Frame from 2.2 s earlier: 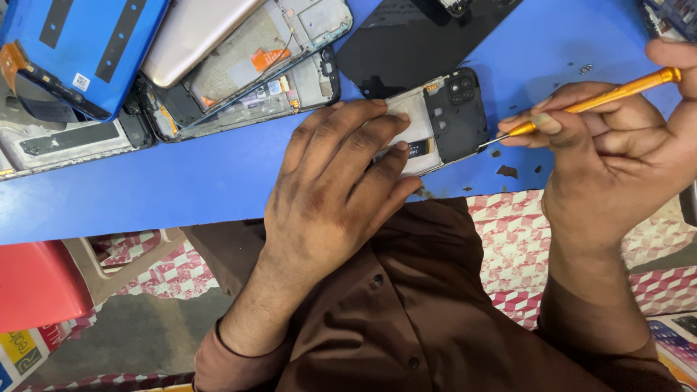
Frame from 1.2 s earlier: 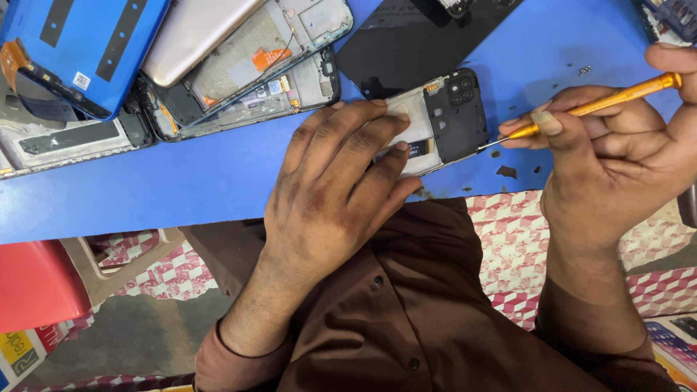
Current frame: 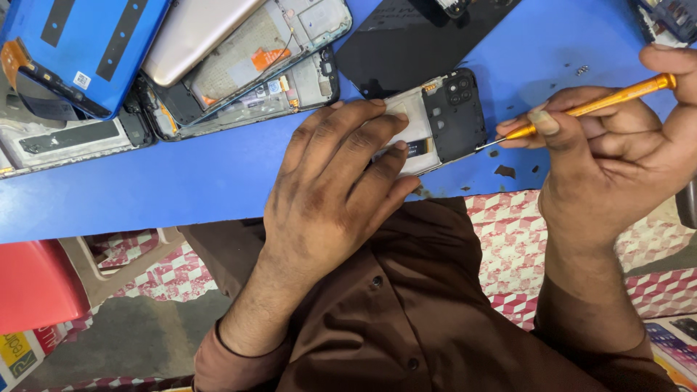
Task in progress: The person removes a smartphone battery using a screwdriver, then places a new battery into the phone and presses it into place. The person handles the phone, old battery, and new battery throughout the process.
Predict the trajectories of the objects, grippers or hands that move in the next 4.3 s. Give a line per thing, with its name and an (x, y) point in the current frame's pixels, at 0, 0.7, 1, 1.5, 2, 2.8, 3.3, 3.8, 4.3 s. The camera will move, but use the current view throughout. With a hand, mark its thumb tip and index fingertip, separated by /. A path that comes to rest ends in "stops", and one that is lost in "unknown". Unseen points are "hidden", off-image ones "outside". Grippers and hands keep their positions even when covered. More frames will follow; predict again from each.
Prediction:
orange precision screwdriver: (580, 110) (583, 108) (581, 108) (577, 108) (582, 119) (585, 121) stops
right hand: (551, 116)/(635, 72) (551, 115)/(639, 64) (555, 115)/(630, 70) (548, 103)/(624, 64) (544, 110)/(553, 112) (549, 107)/(575, 106) (554, 122)/(622, 94) (551, 111)/(571, 111) (552, 111)/(569, 113)

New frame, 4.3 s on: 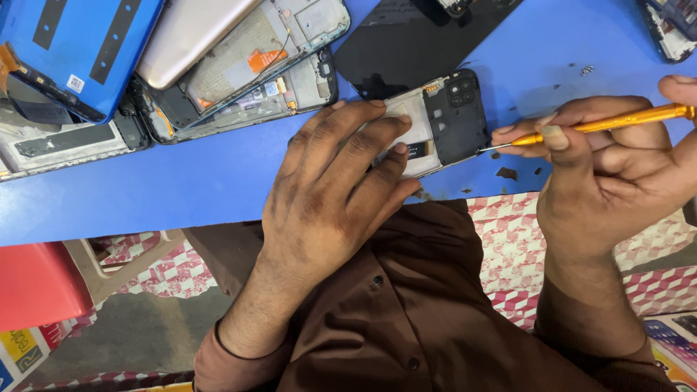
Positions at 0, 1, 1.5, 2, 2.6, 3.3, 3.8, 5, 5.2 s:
orange precision screwdriver: (589, 126) (591, 126) (608, 145) (607, 143) (595, 154) (556, 166) (565, 164) (547, 165) (544, 170)
right hand: (554, 114)/(572, 116) (557, 115)/(578, 115) (611, 145)/(588, 133) (577, 132)/(579, 134) (561, 148)/(573, 141) (512, 158)/(592, 120) (527, 152)/(600, 134) (530, 152)/(569, 121) (528, 151)/(536, 133)

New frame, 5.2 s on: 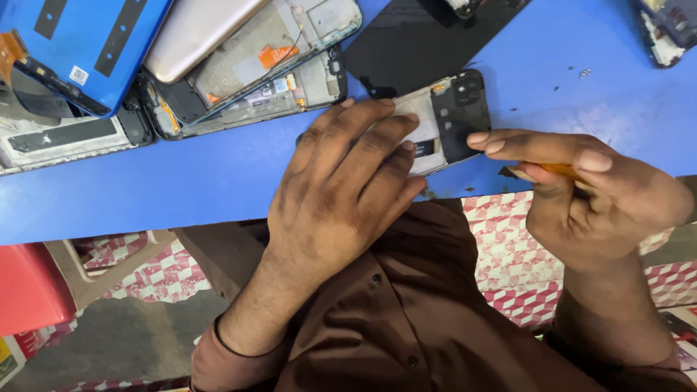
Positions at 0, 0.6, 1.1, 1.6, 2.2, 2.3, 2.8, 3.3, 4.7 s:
orange precision screwdriver: (551, 167) (561, 163) (571, 167) (622, 165) (558, 176) (558, 181) (536, 202) (530, 199) (540, 170)
left hand: (422, 184)/(401, 158) (423, 185)/(403, 164) (423, 188)/(402, 165) (425, 186)/(404, 161) (430, 192)/(406, 163) (430, 194)/(408, 165) (433, 199)/(418, 168) (439, 209)/(417, 177) (432, 189)/(412, 154)
right hand: (534, 148)/(544, 130) (549, 145)/(594, 116) (528, 170)/(599, 116) (618, 159)/(608, 127) (531, 178)/(621, 145) (531, 180)/(624, 145) (503, 187)/(545, 161) (495, 192)/(568, 159) (504, 174)/(577, 121)

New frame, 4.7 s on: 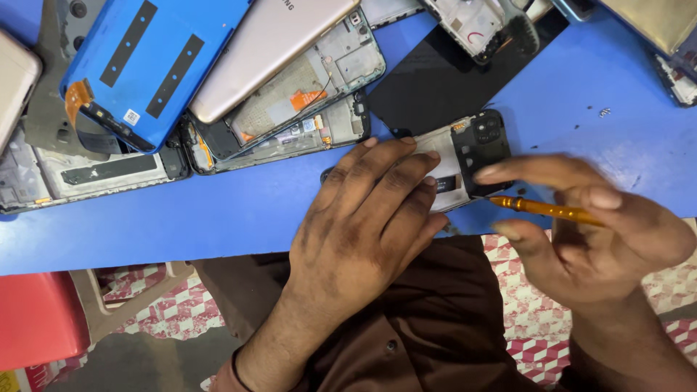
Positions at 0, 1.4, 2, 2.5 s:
orange precision screwdriver: (544, 209) (546, 213) (545, 220) (516, 206)
right hand: (512, 211)/(573, 167) (533, 219)/(490, 201) (525, 239)/(479, 213) (486, 235)/(511, 201)

